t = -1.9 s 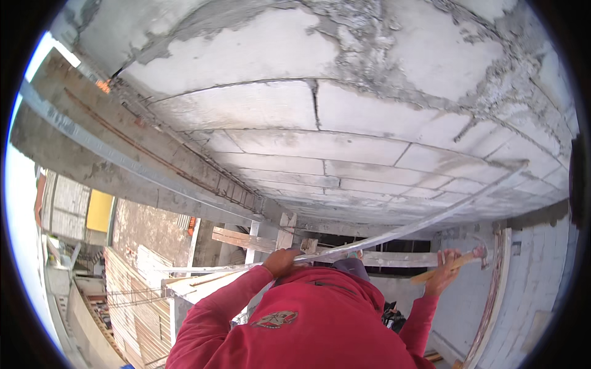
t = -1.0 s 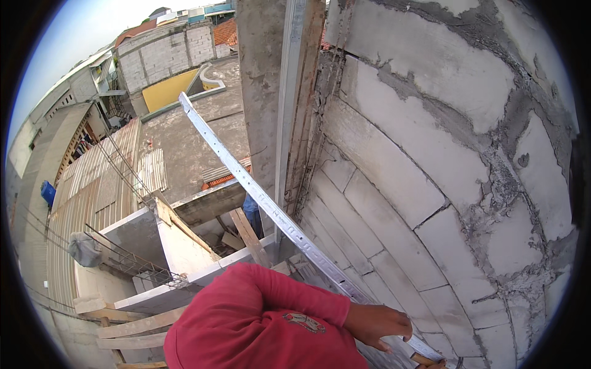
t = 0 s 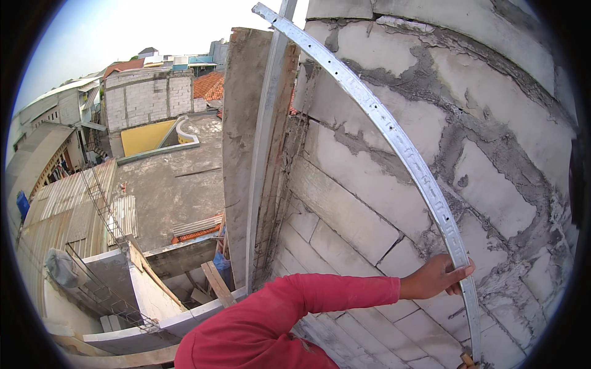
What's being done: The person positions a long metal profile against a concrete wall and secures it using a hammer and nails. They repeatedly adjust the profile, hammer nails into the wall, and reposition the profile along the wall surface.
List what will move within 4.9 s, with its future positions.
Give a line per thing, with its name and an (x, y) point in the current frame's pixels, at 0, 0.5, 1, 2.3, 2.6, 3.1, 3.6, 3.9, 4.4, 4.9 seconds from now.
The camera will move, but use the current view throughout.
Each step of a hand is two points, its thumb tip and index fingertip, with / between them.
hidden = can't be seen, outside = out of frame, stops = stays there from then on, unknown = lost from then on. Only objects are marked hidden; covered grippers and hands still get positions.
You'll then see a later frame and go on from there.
long silver metal profile: (448, 231) (475, 208) (479, 216) (471, 243) (484, 245) (488, 249) (487, 241) (488, 241) (498, 264) (501, 262)
claw hammer with wooden handle: (468, 361) (490, 344) (491, 344) (470, 344) (488, 327) (498, 285) (494, 279) (489, 271) (484, 271) (483, 257)
left hand: (470, 268)/(468, 272) (493, 237)/(489, 240) (492, 279)/(495, 274) (495, 275)/(495, 276) (502, 268)/(502, 269) (499, 262)/(500, 257) (502, 246)/(501, 250) (502, 252)/(502, 254) (506, 255)/(504, 255) (504, 242)/(504, 244)
right hand: (481, 341)/(491, 343) (492, 337)/(501, 339) (487, 339)/(498, 341) (474, 333)/(475, 329) (488, 316)/(485, 314) (493, 284)/(484, 291) (489, 277)/(487, 279) (485, 272)/(479, 274) (419, 338)/(415, 338) outside

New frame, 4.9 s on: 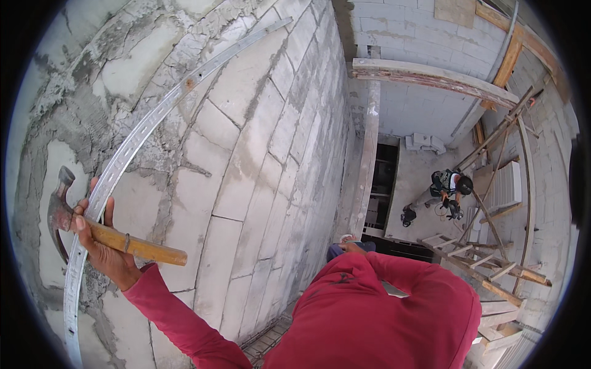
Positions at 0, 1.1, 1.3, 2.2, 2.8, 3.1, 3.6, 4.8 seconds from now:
long silver metal profile: (103, 189) (63, 189) (59, 191) (78, 174) (70, 241) (76, 303) (84, 271) (82, 305)
claw hammer with wooden handle: (106, 236) (64, 290) (64, 295) (79, 305) (89, 296) (96, 307) (98, 296) (131, 296)
steel nail: hidden hidden hidden hidden (80, 189) (60, 246) (63, 248) hidden
right hand: (345, 251)/(345, 250) (345, 244)/(347, 245) (340, 247)/(342, 243) (354, 219)/(350, 218) (72, 147)/(76, 143) (47, 224)/(53, 212) (55, 228)/(58, 218) (61, 289)/(54, 275)

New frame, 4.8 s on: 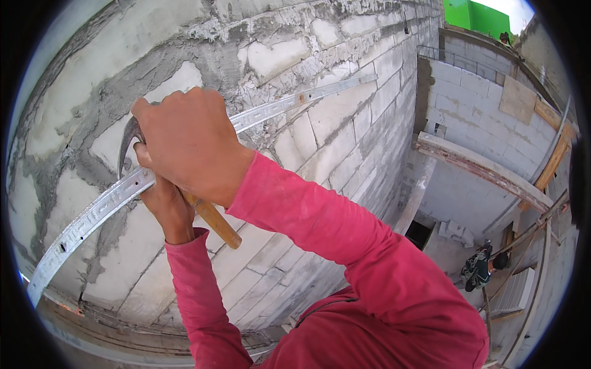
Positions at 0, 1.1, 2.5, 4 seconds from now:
long silver metal profile: (139, 180) (170, 150) (147, 108) hidden
claw hammer with wooden handle: (196, 203) (203, 111) (345, 125) (328, 100)
left hand: (160, 157)/(156, 143) (145, 142)/(151, 128) (167, 87)/(158, 70) unknown
right hand: (154, 144)/(159, 130) (190, 121)/(182, 103) (360, 89)/(359, 88) (332, 60)/(328, 60)

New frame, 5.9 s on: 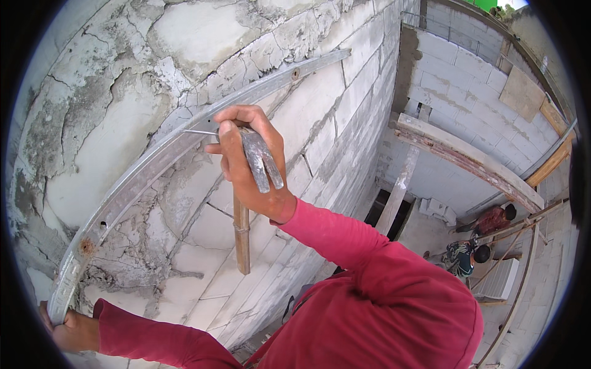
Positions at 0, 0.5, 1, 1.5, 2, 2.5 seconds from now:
long silver metal profile: hidden (80, 281) (85, 289) (94, 258) (80, 261) (82, 267)
claw hammer with wooden handle: (243, 205) (372, 96) (375, 88) (384, 90) (372, 91) (363, 91)
steel nail: (200, 133) (363, 57) (358, 54) hidden hidden hidden
right hand: (230, 127)/(224, 123) (373, 56)/(373, 54) (366, 52)/(365, 49) (376, 53)/(373, 49) unknown

